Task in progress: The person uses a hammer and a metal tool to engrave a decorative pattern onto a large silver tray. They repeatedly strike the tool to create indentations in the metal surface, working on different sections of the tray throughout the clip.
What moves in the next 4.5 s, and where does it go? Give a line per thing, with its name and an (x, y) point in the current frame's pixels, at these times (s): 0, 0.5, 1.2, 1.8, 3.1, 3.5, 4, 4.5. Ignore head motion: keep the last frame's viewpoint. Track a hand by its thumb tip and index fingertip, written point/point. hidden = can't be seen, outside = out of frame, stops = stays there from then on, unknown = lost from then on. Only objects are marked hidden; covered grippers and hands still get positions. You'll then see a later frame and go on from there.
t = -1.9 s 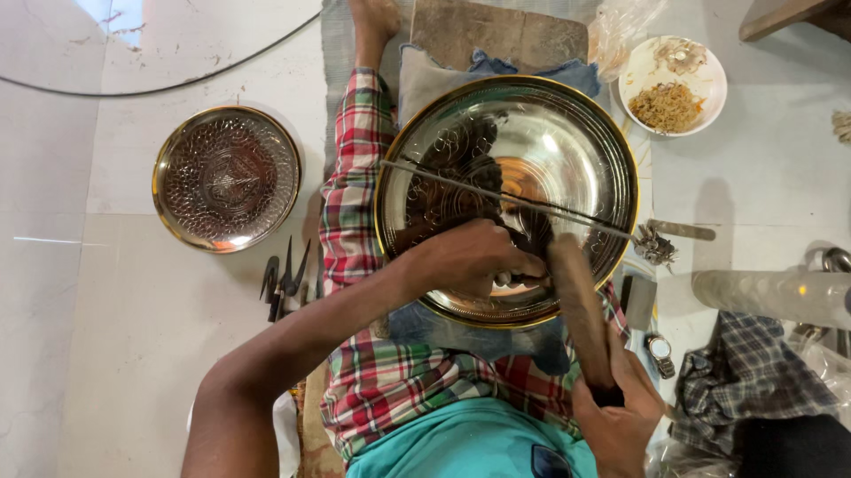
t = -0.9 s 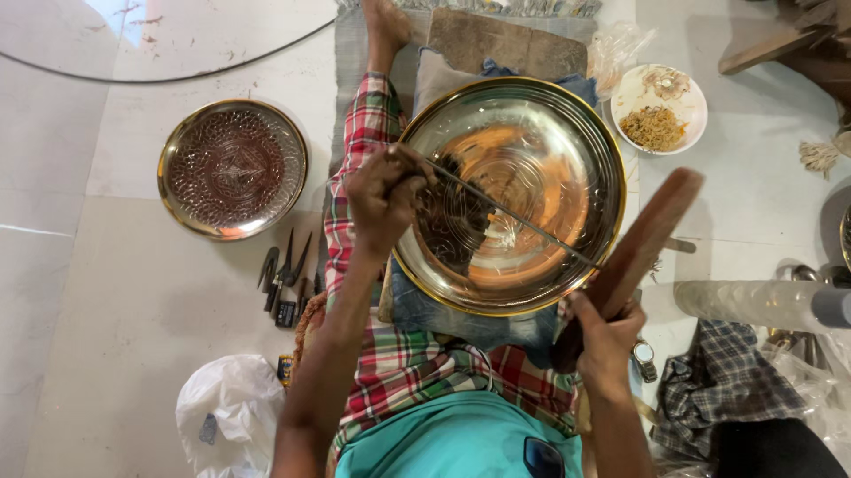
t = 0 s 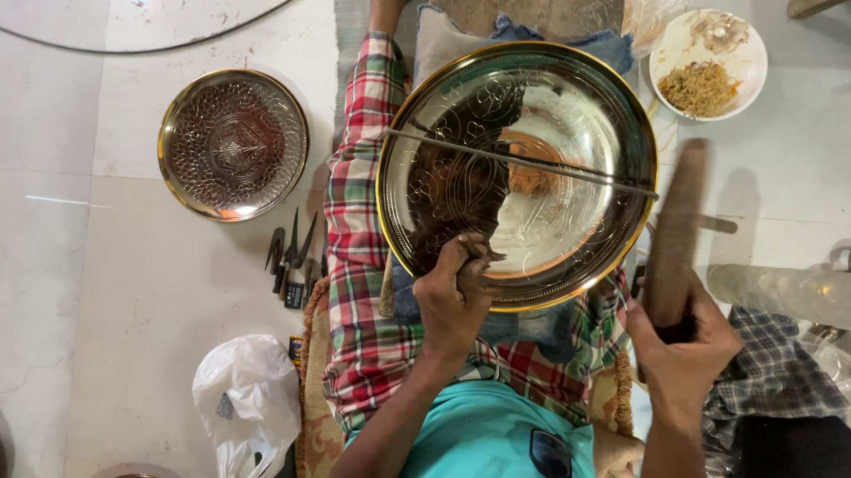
wooden mallet stick: (674, 252) (532, 219) (573, 259) (586, 357) (609, 242) (631, 304) (604, 329) (615, 286)
small metal engraving chisel: (479, 252) (472, 260) (499, 253) (536, 273) (455, 240) (524, 244) (543, 261) (535, 254)
left hand: (474, 254)/(476, 243) (466, 275)/(470, 242) (471, 270)/(501, 240) (496, 274)/(542, 277) (463, 245)/(463, 222) (488, 251)/(532, 241) (505, 258)/(551, 264) (485, 256)/(538, 246)
right hand: (636, 298)/(662, 274) (576, 267)/(532, 199) (591, 317)/(602, 248) (566, 398)/(601, 359) (572, 271)/(611, 221) (591, 355)/(633, 318) (566, 361)/(611, 331) (587, 341)/(624, 289)

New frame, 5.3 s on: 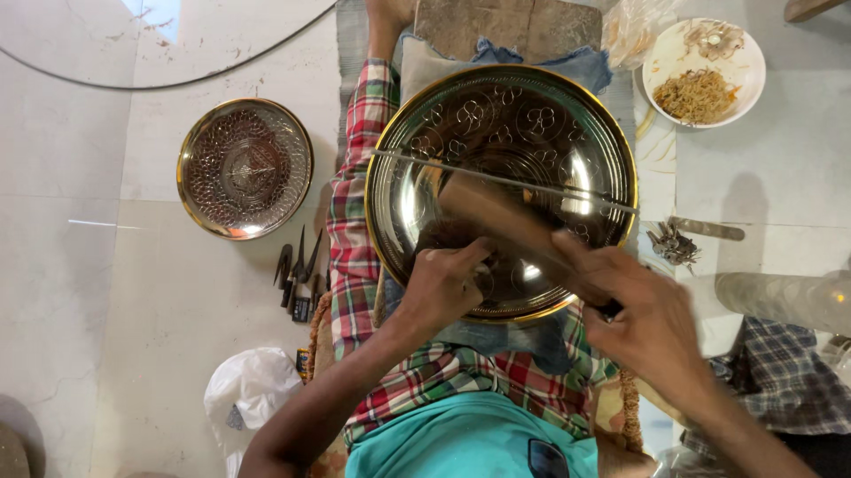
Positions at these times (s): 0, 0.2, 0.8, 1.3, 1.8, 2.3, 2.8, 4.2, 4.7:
wooden mallet stick: (532, 246) (525, 249) (542, 248) (503, 240) (512, 252) (522, 250) (540, 230) (605, 318) (564, 282)
small metal engraving chisel: (485, 260) (475, 263) (446, 266) (459, 270) (460, 289) (462, 288) (495, 268) (508, 272) (503, 269)
left hand: (471, 279)/(493, 240) (472, 283)/(491, 250) (463, 282)/(457, 259) (456, 289)/(456, 257) (461, 289)/(459, 264) (465, 288)/(471, 260) (464, 294)/(487, 269) (479, 289)/(513, 274) (474, 294)/(508, 267)
right hand: (578, 304)/(567, 237) (566, 297)/(550, 226) (553, 318)/(566, 252) (549, 288)/(507, 210) (541, 293)/(477, 243) (542, 277)/(478, 220) (563, 289)/(564, 211) (571, 368)/(619, 321) (564, 341)/(583, 280)

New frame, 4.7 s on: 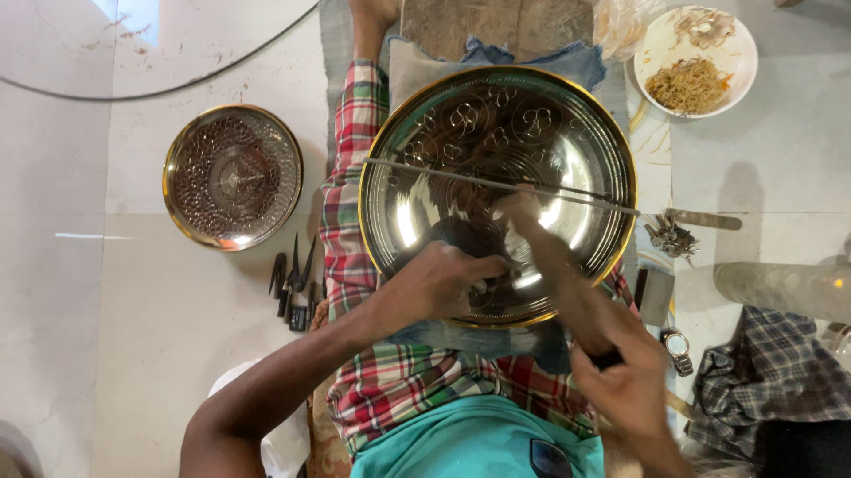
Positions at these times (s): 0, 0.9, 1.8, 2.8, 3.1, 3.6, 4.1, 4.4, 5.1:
wooden mallet stick: (565, 281) (492, 229) (485, 242) (519, 251) (552, 255) (578, 252) (611, 334) (573, 327) (568, 335)
small metal engraving chisel: (503, 271) (450, 278) (466, 277) (471, 287) (478, 282) (513, 272) (528, 290) (527, 289) (520, 285)
left hand: (474, 298)/(507, 269) (460, 301)/(451, 276) (470, 299)/(462, 261) (476, 298)/(476, 273) (475, 293)/(487, 263) (476, 296)/(511, 274) (486, 295)/(538, 288) stops
right hand: (568, 341)/(585, 280) (551, 272)/(471, 209) (533, 285)/(477, 208) (557, 291)/(480, 222) (595, 295)/(532, 224) (599, 325)/(599, 259) (574, 379)/(617, 330) (562, 379)/(601, 329) (562, 381)/(603, 343)

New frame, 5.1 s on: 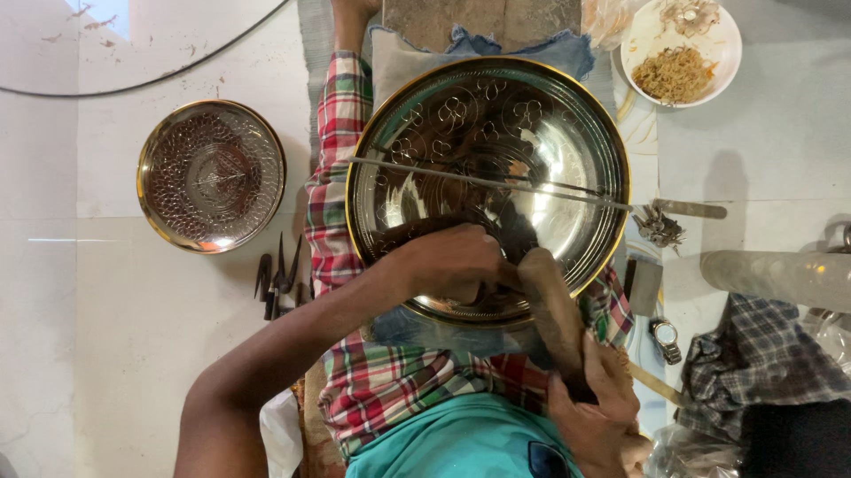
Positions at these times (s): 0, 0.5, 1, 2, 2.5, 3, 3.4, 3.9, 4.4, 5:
wooden mallet stick: (560, 328) (621, 277) (563, 313) (586, 319) (538, 255) (505, 208) (523, 239) (506, 236) (499, 216) (563, 310)
small metal engraving chisel: (512, 280) (512, 268) (500, 254) (506, 274) (475, 259) (454, 268) (452, 277) (449, 282) (444, 284) (503, 252)
left hand: (472, 280)/(530, 286) (469, 289)/(505, 267) (462, 282)/(499, 253) (457, 282)/(518, 267) (455, 290)/(478, 250) (451, 295)/(450, 257) (442, 288)/(442, 261) (447, 290)/(444, 263) (440, 279)/(443, 268) (459, 272)/(504, 246)
right hand: (555, 374)/(594, 335) (584, 336)/(616, 276) (558, 373)/(586, 316) (567, 357)/(601, 313) (579, 313)/(582, 243) (553, 281)/(516, 196) (557, 279)/(484, 214) (532, 276)/(465, 212) (534, 275)/(523, 201) (552, 367)/(587, 316)

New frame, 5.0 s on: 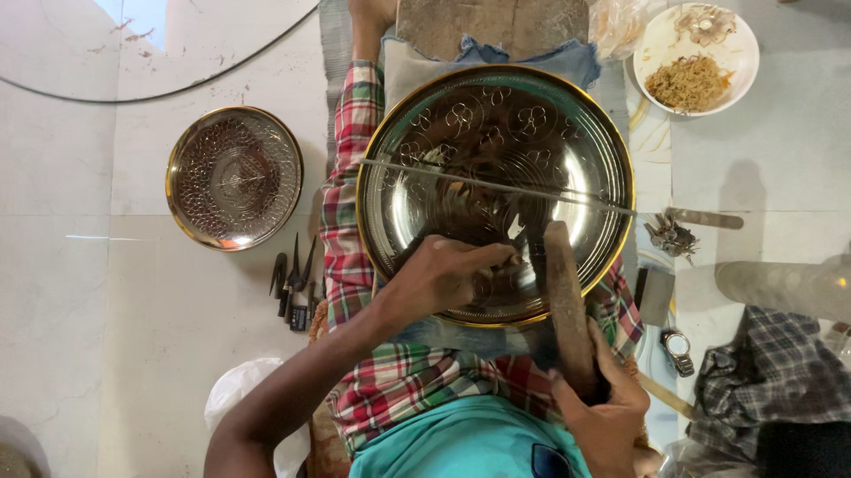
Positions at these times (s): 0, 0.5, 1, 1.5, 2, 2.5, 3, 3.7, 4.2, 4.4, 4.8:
wooden mallet stick: (569, 316) (574, 329) (559, 338) (607, 317) (556, 253) (505, 236) (569, 242) (727, 215) (727, 180) (707, 182) (700, 241)
small metal engraving chisel: (509, 256) (520, 260) (516, 274) (510, 267) (463, 273) (471, 262) (495, 262) (388, 242) (387, 191) (405, 225) (464, 277)
left hand: (465, 275)/(510, 250) (475, 276)/(523, 260) (480, 277)/(521, 284) (458, 281)/(511, 260) (459, 282)/(466, 256) (457, 279)/(474, 250) (464, 286)/(494, 255) (396, 239)/(393, 230) (394, 190)/(389, 179) (410, 221)/(413, 215) (468, 288)/(468, 265)
right hand: (557, 374)/(594, 323) (572, 370)/(611, 332) (559, 381)/(595, 338) (574, 359)/(603, 309) (570, 293)/(536, 212) (551, 297)/(540, 216) (582, 296)/(594, 232) (629, 254)/(650, 253) (636, 238)/(650, 222) (648, 224)/(650, 210) (632, 295)/(656, 264)

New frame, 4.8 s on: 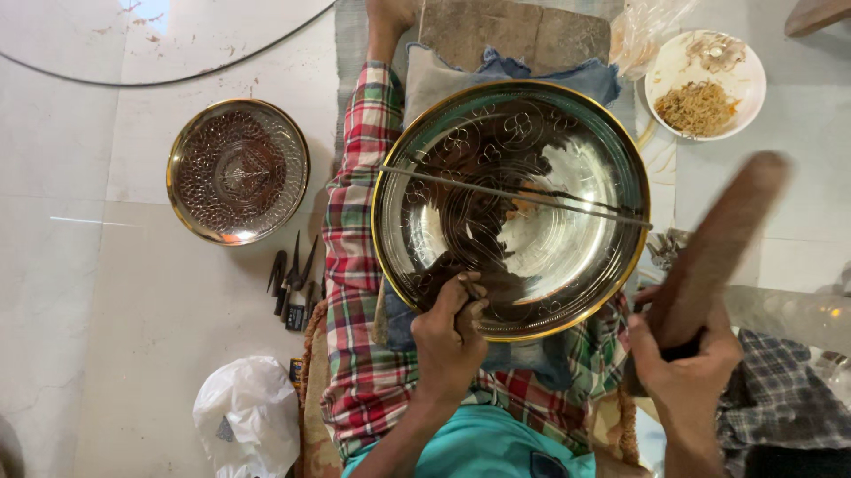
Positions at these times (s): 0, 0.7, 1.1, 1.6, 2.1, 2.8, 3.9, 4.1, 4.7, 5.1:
wooden mallet stick: (705, 266) (541, 261) (546, 258) (584, 258) (606, 339) (575, 288) (615, 355) (613, 330) (534, 252) (527, 252)
small metal engraving chisel: (469, 287) (466, 311) (479, 297) (510, 291) (528, 300) (508, 291) (517, 300) (507, 289) (464, 282) (453, 289)
left hand: (472, 297)/(474, 275) (476, 313)/(469, 290) (479, 318)/(482, 289) (484, 321)/(518, 288) (490, 314)/(532, 300) (481, 316)/(515, 281) (485, 321)/(517, 301) (468, 315)/(506, 289) (463, 313)/(466, 278) (459, 309)/(455, 288)
right hand: (634, 315)/(660, 285) (541, 292)/(473, 241) (566, 297)/(499, 227) (590, 327)/(595, 251) (582, 392)/(618, 337) (595, 359)/(593, 287) (580, 397)/(609, 351) (585, 382)/(611, 326) (594, 304)/(543, 230) (566, 294)/(493, 218)

